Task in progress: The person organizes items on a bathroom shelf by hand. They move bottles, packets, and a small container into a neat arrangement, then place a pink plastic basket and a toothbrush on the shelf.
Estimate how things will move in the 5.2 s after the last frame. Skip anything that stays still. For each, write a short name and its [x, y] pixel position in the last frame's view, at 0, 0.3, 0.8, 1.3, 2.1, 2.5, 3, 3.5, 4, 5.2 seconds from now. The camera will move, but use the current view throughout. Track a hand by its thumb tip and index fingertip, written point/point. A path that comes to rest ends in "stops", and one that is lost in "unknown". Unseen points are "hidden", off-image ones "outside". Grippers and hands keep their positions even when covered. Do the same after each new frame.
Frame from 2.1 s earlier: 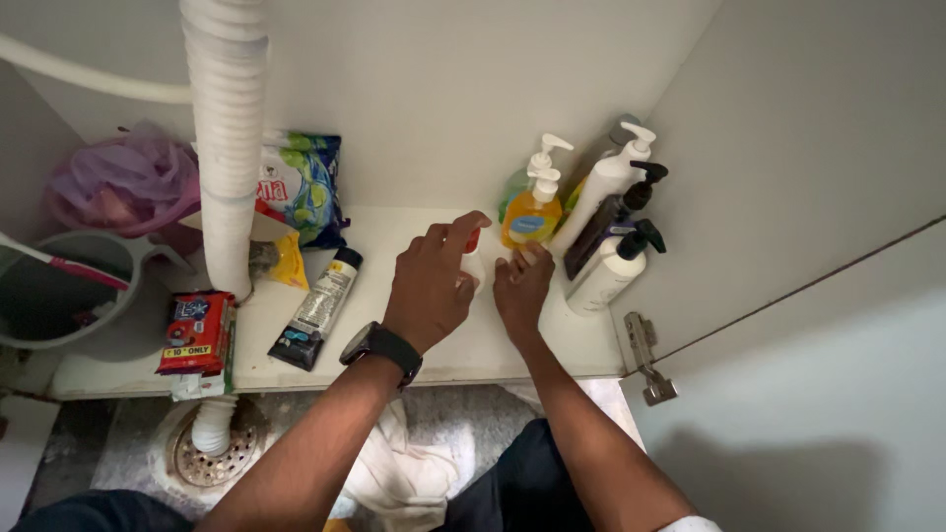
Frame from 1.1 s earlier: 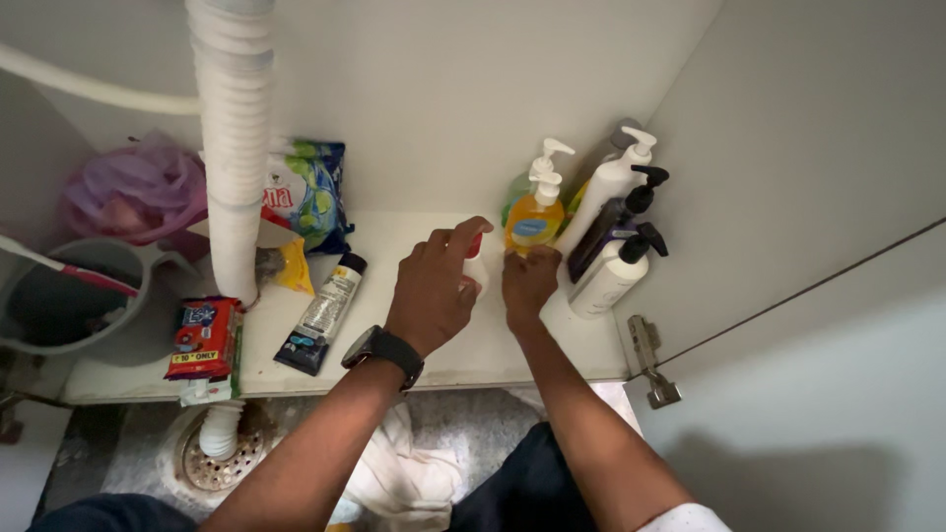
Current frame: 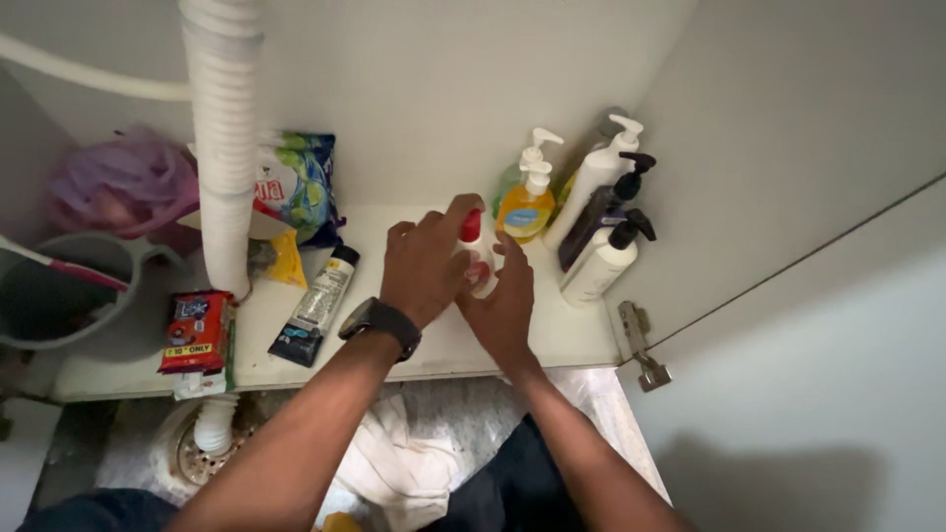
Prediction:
large white bottle with red cap: [476, 256] [507, 257] [534, 219] stops
small white bottle with red cap: hidden hidden hidden [411, 290] [535, 260] [536, 253] stops
silver and black tube: [316, 306] [316, 306] [316, 306] [316, 306] [316, 306] [316, 306] [316, 306] [316, 306] [316, 306] [342, 290]
left hand: [467, 256]/[477, 205] [489, 264]/[506, 198] [456, 282]/[463, 233] [430, 304]/[419, 252] [510, 298]/[496, 237] [497, 306]/[485, 252] [489, 319]/[477, 268] [426, 300]/[422, 266] [311, 310]/[269, 262] [235, 352]/[207, 306]
right hand: [455, 282]/[500, 232] [484, 271]/[508, 242] [506, 238]/[555, 213] [490, 292]/[529, 263] [515, 272]/[552, 251] [511, 269]/[555, 246] [508, 273]/[549, 252] [436, 312]/[468, 274] [311, 349]/[340, 255] [321, 319]/[367, 266]

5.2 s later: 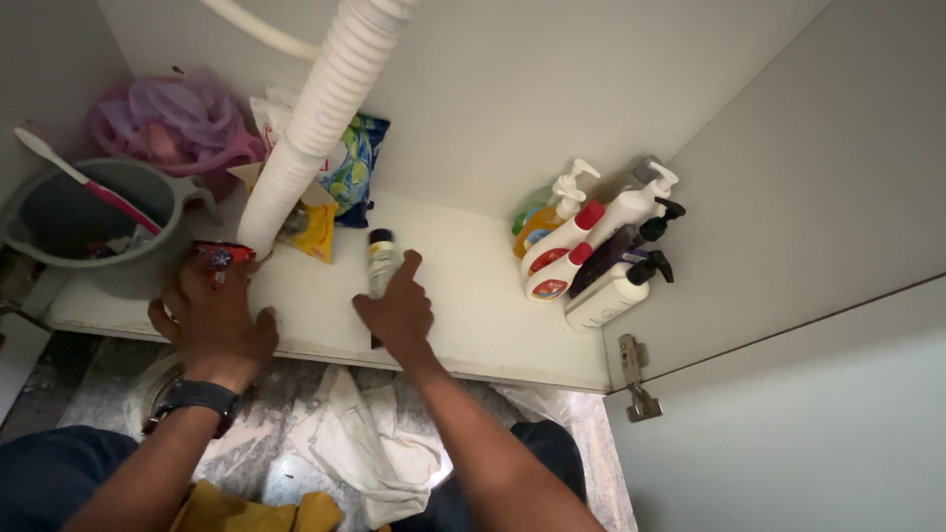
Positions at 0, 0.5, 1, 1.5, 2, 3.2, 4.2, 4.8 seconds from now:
silver and black tube: [381, 276] [413, 316] [439, 278] [571, 350] [578, 349] [555, 367] stops
left hand: [267, 317]/[251, 266] [399, 337]/[404, 295] [447, 305]/[452, 316] [537, 323]/[521, 302] [547, 328]/[513, 284] [579, 243]/[561, 236] [573, 209]/[536, 212] [568, 197]/[533, 203]
right hand: [356, 300]/[406, 258] [425, 343]/[427, 308] [456, 311]/[463, 278] [572, 380]/[604, 362] [581, 374]/[608, 361] [583, 241]/[570, 244] [567, 221]/[570, 213] [576, 213]/[564, 207]

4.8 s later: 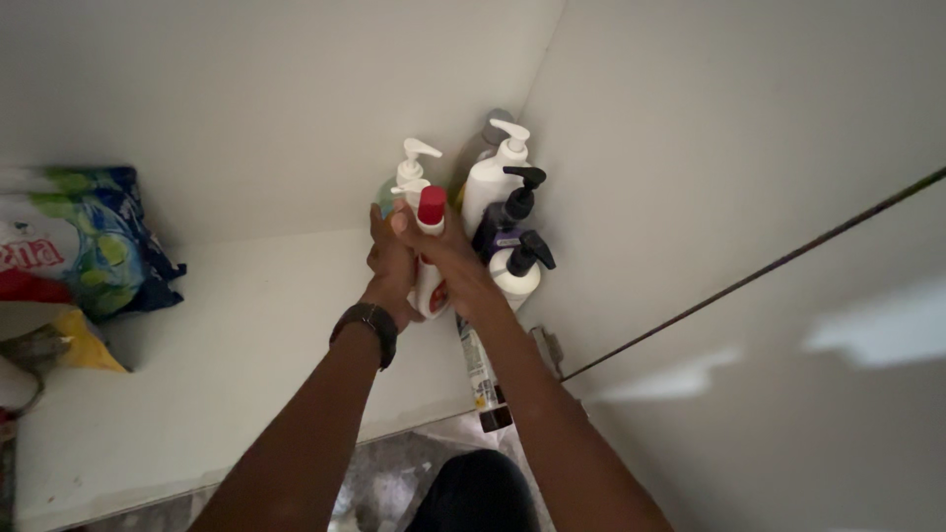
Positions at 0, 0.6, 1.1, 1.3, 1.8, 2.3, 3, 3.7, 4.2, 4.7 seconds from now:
large white bottle with red cap: [429, 236] [429, 233] [422, 233] [420, 237] [420, 245] [422, 256] stops
small white bottle with red cap: [430, 288] [428, 280] [423, 281] [419, 286] [442, 294] [443, 307] [444, 307] [436, 303] [432, 306] [434, 296]
silver and black tube: [479, 369] [479, 369] [479, 369] [479, 369] [483, 353] [487, 337] [484, 332] [487, 320] [482, 315] [474, 306]
left hand: [393, 193]/[373, 203] [400, 199]/[371, 205] [389, 197]/[366, 207] [387, 199]/[363, 208] [411, 273]/[386, 249] [448, 316]/[388, 274] [452, 311]/[438, 276] [440, 312]/[430, 276] [438, 323]/[397, 297] [434, 331]/[370, 294]
right hand: [400, 219]/[408, 199] [402, 203]/[413, 198] [390, 202]/[399, 196] [390, 214]/[407, 204] [412, 292]/[458, 243] [483, 403]/[504, 362] [478, 390]/[496, 356] [483, 389]/[510, 361] [477, 387]/[501, 362] [465, 373]/[491, 359]

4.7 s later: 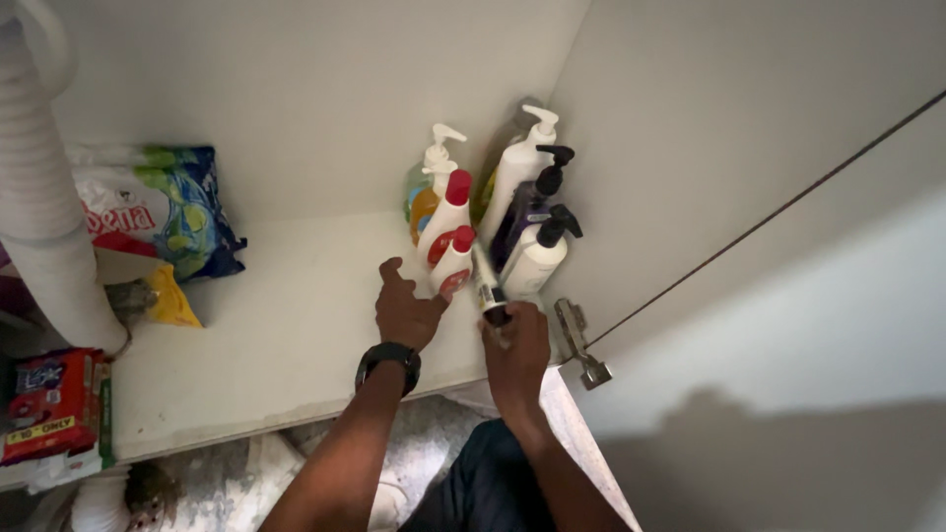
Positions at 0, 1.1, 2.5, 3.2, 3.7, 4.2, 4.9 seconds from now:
silver and black tube: [486, 281] [483, 254] [479, 259] [479, 263] [510, 303] [548, 333] [471, 281]
left hand: [454, 293]/[396, 261] [454, 284]/[419, 249] [453, 288]/[415, 250] [450, 285]/[414, 257] [451, 287]/[413, 273] [457, 281]/[419, 271] [419, 250]/[400, 224]
right hand: [483, 325]/[506, 310] [485, 305]/[488, 290] [471, 295]/[490, 271] [469, 302]/[491, 292] [529, 319]/[552, 330] [585, 378]/[565, 366] [454, 319]/[472, 279]

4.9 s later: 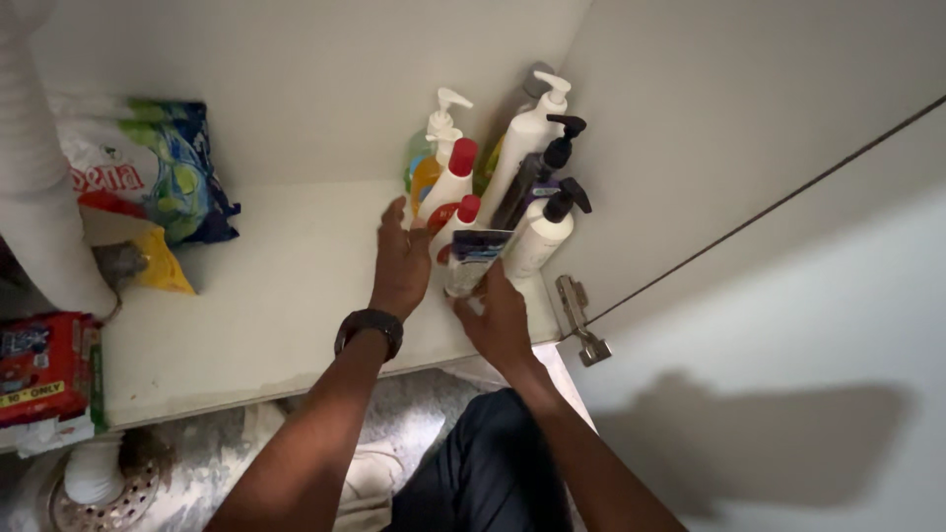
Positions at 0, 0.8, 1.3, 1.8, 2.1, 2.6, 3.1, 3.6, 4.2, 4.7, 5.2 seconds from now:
large white bottle with red cap: [448, 189] [458, 188] [462, 185] [465, 185] [468, 185] [475, 182] [448, 183] stops
silver and black tube: [473, 262] [481, 253] [481, 255] [481, 258] [482, 257] [490, 257] [485, 245] [476, 246] stops
yellow soap pump bottle: [427, 174] [427, 174] [444, 166] [445, 165] [446, 165] [454, 163] [429, 170] stops
left hand: [420, 228]/[400, 199] [418, 169]/[424, 166] [428, 163]/[417, 157] [434, 166]/[416, 161] [435, 165]/[418, 160] [446, 162]/[427, 156] [406, 234]/[395, 223] [389, 304]/[349, 257] [389, 330]/[350, 273] [385, 338]/[349, 273] [386, 340]/[352, 274]
right hand: [453, 300]/[473, 260] [452, 283]/[474, 263] [453, 287]/[474, 269] [452, 286]/[473, 272] [451, 286]/[472, 272] [459, 284]/[477, 266] [453, 280]/[480, 255] [444, 283]/[474, 260] stops

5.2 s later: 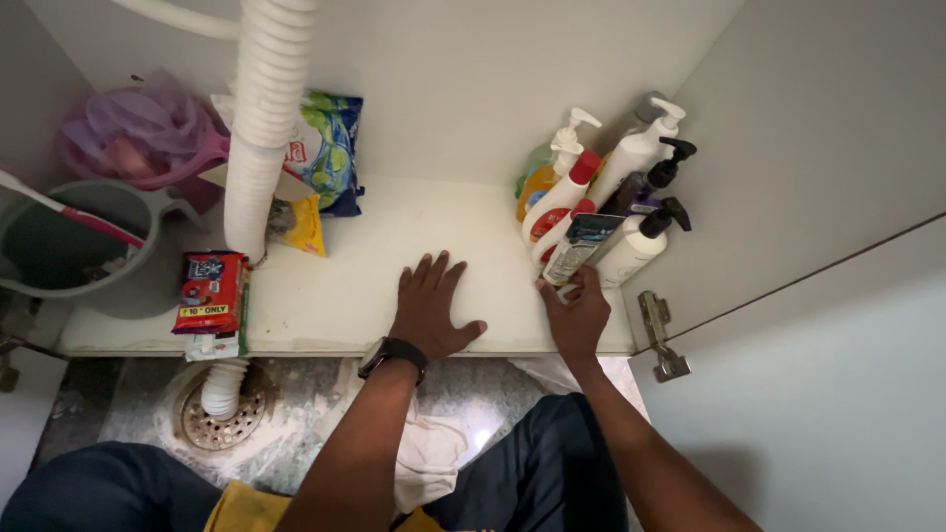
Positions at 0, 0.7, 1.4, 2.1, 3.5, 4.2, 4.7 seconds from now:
red and green soap packets: [213, 297] [213, 297] [213, 297] [226, 255] [386, 268] [470, 301] [451, 297]
left hand: [480, 327]/[460, 263] [476, 327]/[458, 262] [379, 249]/[350, 198] [254, 293]/[231, 251] [386, 308]/[378, 245] [478, 347]/[477, 255] [379, 162]/[318, 100]
right hand: [538, 281]/[567, 267] [538, 284]/[563, 271] [419, 280]/[428, 260] [319, 312]/[325, 254] [392, 256]/[389, 254] [461, 281]/[496, 280] [439, 200]/[461, 180]

